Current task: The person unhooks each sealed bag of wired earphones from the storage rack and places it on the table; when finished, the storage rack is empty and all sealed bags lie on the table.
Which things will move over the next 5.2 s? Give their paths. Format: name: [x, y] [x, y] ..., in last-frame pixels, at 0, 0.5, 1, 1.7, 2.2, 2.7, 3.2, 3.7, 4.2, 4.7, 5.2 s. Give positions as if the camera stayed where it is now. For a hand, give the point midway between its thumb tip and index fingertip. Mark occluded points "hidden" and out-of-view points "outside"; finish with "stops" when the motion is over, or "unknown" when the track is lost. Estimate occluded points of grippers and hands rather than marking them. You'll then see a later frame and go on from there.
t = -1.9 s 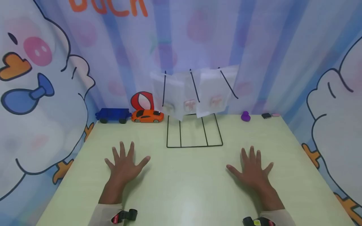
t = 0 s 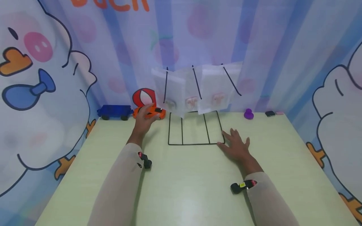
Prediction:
white sealed bag with gray earphones: [170, 92] [170, 92] [170, 93] [169, 95] [169, 98] [166, 103] [165, 110] [162, 117] [159, 125] [157, 130] [157, 132]
left hand: [158, 109] [163, 102] [164, 104] [168, 114] [170, 118] [167, 123] [163, 129] [159, 136] [154, 145] [151, 150] [150, 152]

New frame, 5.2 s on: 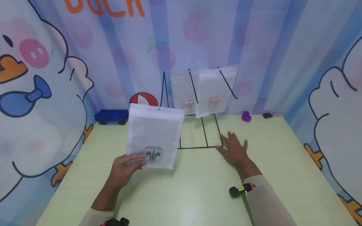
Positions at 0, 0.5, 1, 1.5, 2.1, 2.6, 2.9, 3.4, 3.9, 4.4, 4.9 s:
white sealed bag with gray earphones: [154, 136] [146, 138] [144, 145] [145, 146] [145, 147] [145, 148] [144, 148] stops
left hand: [147, 156] [143, 153] [141, 153] [142, 154] [142, 153] [139, 155] [138, 155] [134, 156] [147, 146] [162, 135] [173, 124]

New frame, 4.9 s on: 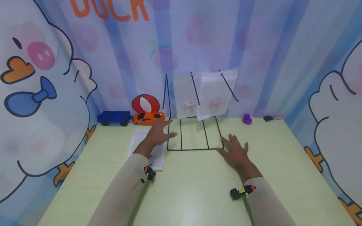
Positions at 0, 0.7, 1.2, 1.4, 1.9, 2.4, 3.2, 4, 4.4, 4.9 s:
glossy sealed bag with pink earphones: [188, 96] [188, 96] [188, 96] [188, 96] [188, 97] [187, 101] [188, 107] [189, 116] [190, 122] [191, 129]
left hand: [175, 126] [185, 115] [189, 114] [190, 114] [189, 115] [185, 118] [185, 123] [184, 133] [184, 140] [183, 147]

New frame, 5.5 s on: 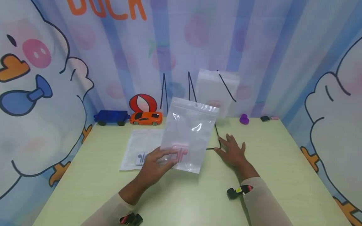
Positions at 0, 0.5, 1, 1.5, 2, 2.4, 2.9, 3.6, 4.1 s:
glossy sealed bag with pink earphones: [188, 135] [175, 145] [155, 145] [139, 141] [120, 140] [112, 143] [106, 148] stops
left hand: [177, 153] [165, 158] [148, 154] [132, 147] [115, 146] [107, 148] [100, 151] stops

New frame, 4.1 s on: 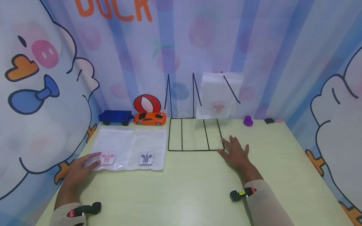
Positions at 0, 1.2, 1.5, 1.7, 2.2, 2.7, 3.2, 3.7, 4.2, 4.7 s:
left hand: [105, 152] [139, 141] [157, 140] [168, 139] [180, 138] [184, 141] [187, 144] unknown

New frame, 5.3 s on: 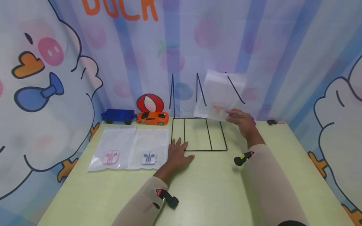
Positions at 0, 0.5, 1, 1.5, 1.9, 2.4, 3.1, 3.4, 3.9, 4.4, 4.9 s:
white sealed bag with pink earphones: [221, 97] [222, 97] [225, 100] [229, 106] [232, 110] [234, 116] [238, 123] [240, 126] [243, 130] [244, 135] [244, 138]
right hand: [222, 115] [221, 114] [226, 115] [231, 119] [235, 122] [237, 127] [242, 134] [245, 137] [248, 141] [250, 146] [250, 149]

